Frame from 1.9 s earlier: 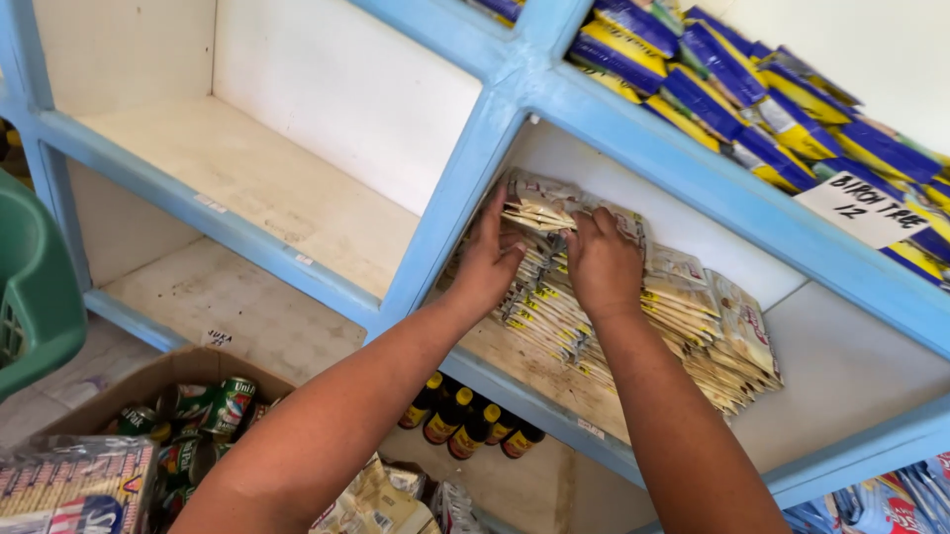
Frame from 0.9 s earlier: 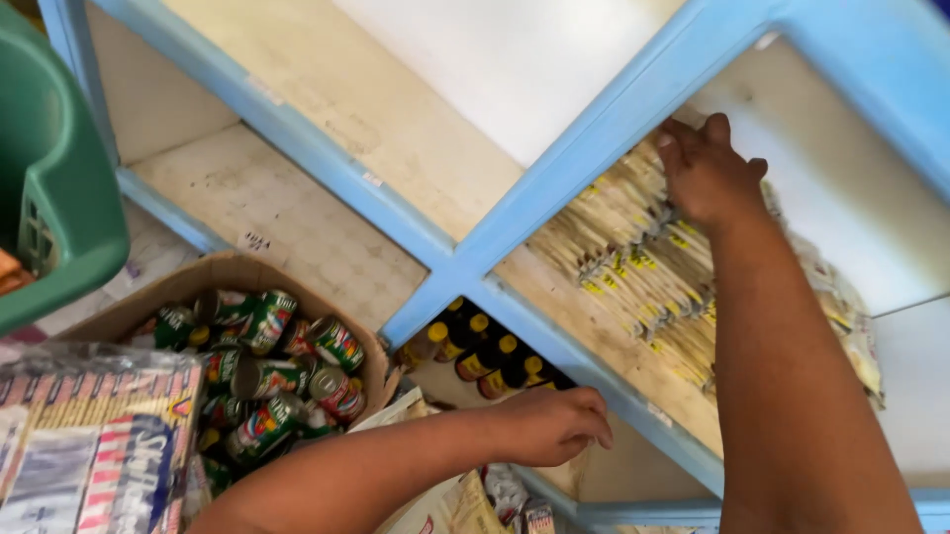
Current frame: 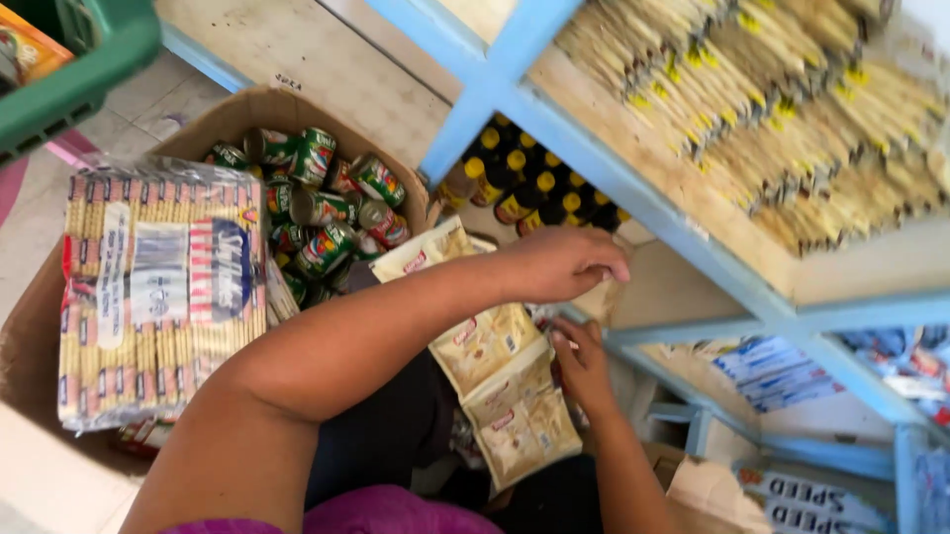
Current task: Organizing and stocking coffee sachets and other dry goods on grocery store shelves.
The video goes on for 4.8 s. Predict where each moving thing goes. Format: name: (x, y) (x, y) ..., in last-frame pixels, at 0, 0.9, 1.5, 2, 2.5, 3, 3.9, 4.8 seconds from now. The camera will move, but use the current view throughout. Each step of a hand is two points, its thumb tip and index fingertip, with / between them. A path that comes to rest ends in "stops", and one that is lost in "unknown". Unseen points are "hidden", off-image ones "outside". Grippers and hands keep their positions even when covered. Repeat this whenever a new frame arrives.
strip of cream Kopiko coffee sachets: (472, 334) (465, 334) (474, 324) (452, 305) (452, 312) (455, 298) stops
strip of cream Kopiko coffee sachets: (524, 433) (533, 442) (545, 456) (531, 434) (534, 438) (504, 434) (532, 444) (541, 449)
left hand: (606, 279)/(622, 277) (545, 349)/(573, 319) (503, 278)/(530, 269) (462, 223)/(483, 208) (464, 221)/(480, 212) (540, 376)/(561, 359) (559, 384)/(565, 383) (581, 385)/(577, 391)
right hand: (559, 340)/(558, 327) (538, 360)/(540, 351) (600, 339)/(614, 318) (544, 387)/(543, 365) (532, 372)/(532, 358) (546, 398)/(534, 370) (561, 393)/(560, 385) (580, 397)/(581, 396)

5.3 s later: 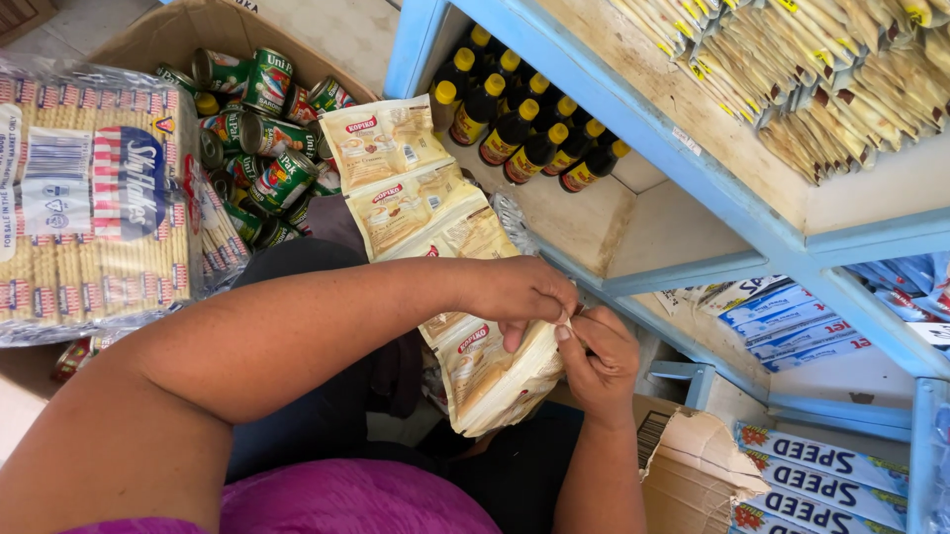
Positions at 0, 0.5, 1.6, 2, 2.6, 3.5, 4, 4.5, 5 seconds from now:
strip of cream Kopiko coffee sachets: (427, 234) (438, 220) (580, 388) (483, 409) (472, 412) (449, 432) (450, 437) (451, 442) (455, 456)
strip of cream Kopiko coffee sachets: (512, 383) (544, 351) hidden hidden hidden (522, 487) (510, 485) (509, 488) (524, 511)
left hand: (559, 318)/(557, 328) (574, 279)/(591, 275) (682, 321)/(704, 307) (550, 379)/(569, 378) (529, 388)/(543, 385) (529, 407)/(525, 400) (537, 415)/(520, 405) (531, 410)/(526, 410) (528, 421)/(515, 413)
right hand: (559, 329)/(561, 324) (596, 308)/(596, 308) outside (612, 382)/(600, 302) (545, 365)/(531, 331) (542, 429)/(530, 423) (538, 415)/(538, 430) (540, 423)/(546, 426) (532, 472)/(541, 474)

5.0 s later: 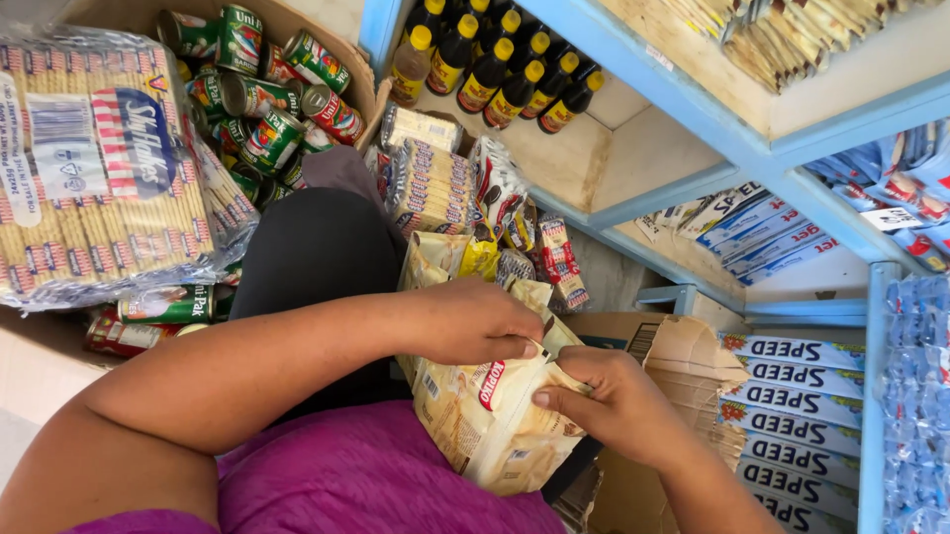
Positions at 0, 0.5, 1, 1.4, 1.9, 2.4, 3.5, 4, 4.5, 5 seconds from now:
strip of cream Kopiko coffee sachets: (460, 395) (460, 395) (467, 395) (469, 394) (471, 396) (474, 387) (482, 356) (464, 274) (427, 28) (350, 4)
strip of cream Kopiko coffee sachets: (531, 438) (531, 438) (541, 441) (551, 441) (550, 445) (550, 434) (577, 432) (601, 421) (563, 208) (436, 254)
left hand: (529, 355)/(515, 348) (531, 355)/(519, 349) (515, 352)/(496, 336) (528, 352)/(503, 332) (526, 355)/(499, 335) (526, 346)/(503, 327) (508, 315)/(494, 301) (452, 187)/(434, 188) outside outside
right hand: (537, 401)/(546, 403) (543, 395)/(545, 394) (557, 414)/(550, 415) (584, 440)/(583, 418) (547, 419)/(539, 411) (544, 434)/(543, 397) (586, 448)/(588, 429) (646, 450)/(645, 434) (685, 159)/(692, 156) (534, 134)/(540, 92)

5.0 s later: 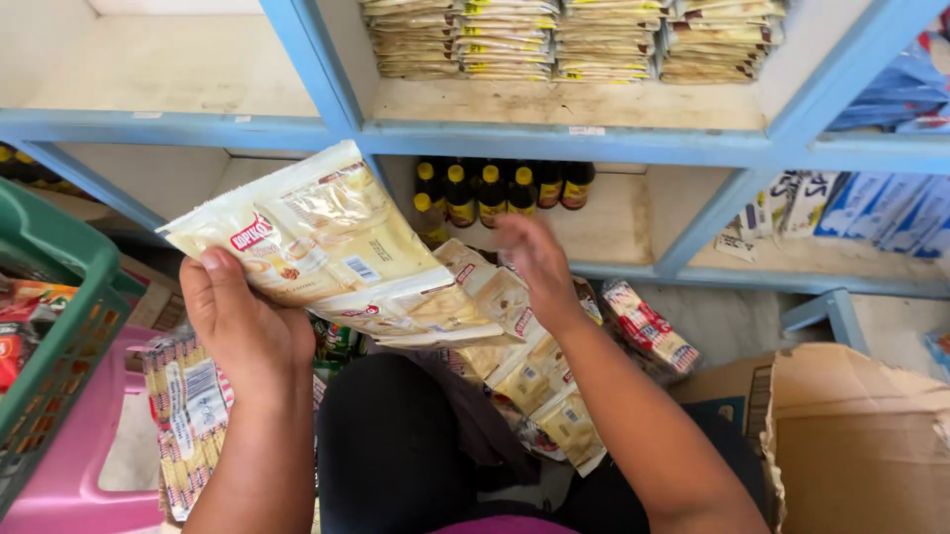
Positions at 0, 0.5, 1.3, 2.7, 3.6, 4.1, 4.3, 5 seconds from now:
strip of cream Kopiko coffee sachets: (334, 249) (434, 220) (512, 217) (527, 307) (505, 265) (553, 252) (552, 260) (522, 147)
left hand: (212, 255)/(227, 246) (303, 201)/(316, 176) (406, 224)/(418, 196) (494, 275)/(486, 247) (458, 237)/(470, 221) (509, 275)/(509, 237) (506, 281)/(506, 246) (499, 195)/(496, 151)
right hand: (503, 254)/(498, 222) (560, 260)/(536, 239) (575, 240)/(560, 219) (592, 290)/(558, 257) (521, 307)/(526, 263) (588, 264)/(567, 236) (588, 269)/(569, 237) (563, 135)/(541, 140)

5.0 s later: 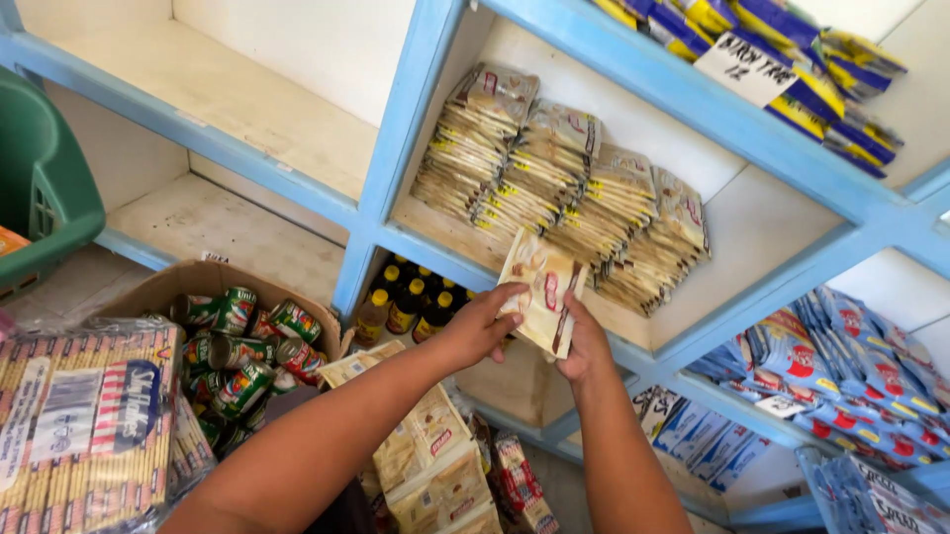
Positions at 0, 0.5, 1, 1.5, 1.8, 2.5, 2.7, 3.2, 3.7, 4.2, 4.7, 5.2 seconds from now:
strip of cream Kopiko coffee sachets: (540, 292) (527, 312) (535, 313) (603, 271) (660, 202) (650, 148) (648, 143) (654, 143) (638, 146) (657, 152) hidden hidden
strip of cream Kopiko coffee sachets: (423, 442) (423, 442) (423, 442) (423, 442) (423, 442) (423, 442) (423, 442) (423, 442) (423, 442) (423, 442) (442, 475) (451, 447)
left hand: (520, 320)/(526, 288) (501, 332)/(507, 306) (501, 344)/(512, 305) (557, 302)/(573, 259) (607, 242)/(629, 190) (618, 166)/(620, 138) (620, 162)/(629, 135) (595, 164)/(625, 139) (577, 269)/(599, 248) (471, 307)/(477, 298) (490, 360)/(500, 353) (485, 370)/(493, 365)
right hand: (568, 296)/(547, 292) (535, 357)/(548, 317) (538, 363)/(542, 331) (601, 321)/(614, 288) (655, 266)/(673, 230) (657, 191)/(669, 165) (661, 187)/(670, 162) (667, 194)/(669, 165) (631, 183)/(645, 153) (536, 304)/(538, 279) (470, 434)/(478, 420) (497, 460)/(501, 465)

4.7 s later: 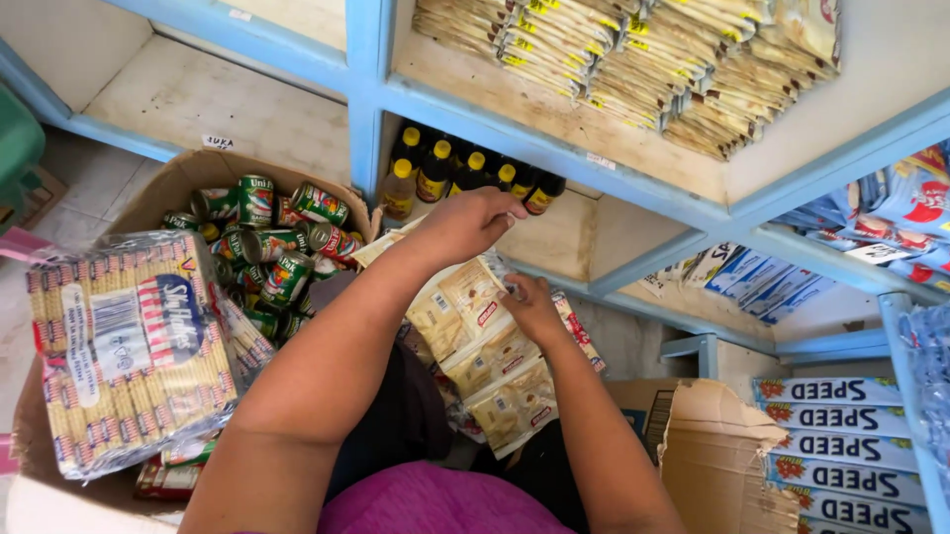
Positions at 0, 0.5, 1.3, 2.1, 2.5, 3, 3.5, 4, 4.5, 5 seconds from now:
strip of cream Kopiko coffee sachets: (472, 338) (475, 314) (506, 252) (519, 257) (486, 259) (502, 271) (497, 345) (512, 291) (556, 272) (549, 273)
left hand: (510, 221)/(520, 212) (506, 233)/(514, 227) (529, 230)/(544, 215) (504, 215)/(511, 196) (498, 213)/(496, 184) (502, 241)/(504, 205) (528, 309)/(540, 271) (530, 252)/(541, 236) (553, 231)/(568, 210) (554, 234)/(564, 210)
right hand: (498, 297)/(505, 282) (528, 320)/(531, 324) (665, 235)/(669, 225) (570, 286)/(582, 260) (595, 285)/(585, 261) (612, 277)/(601, 260) (566, 316)/(558, 310) (651, 286)/(669, 275) (614, 297)/(627, 269) (619, 295)/(625, 269)

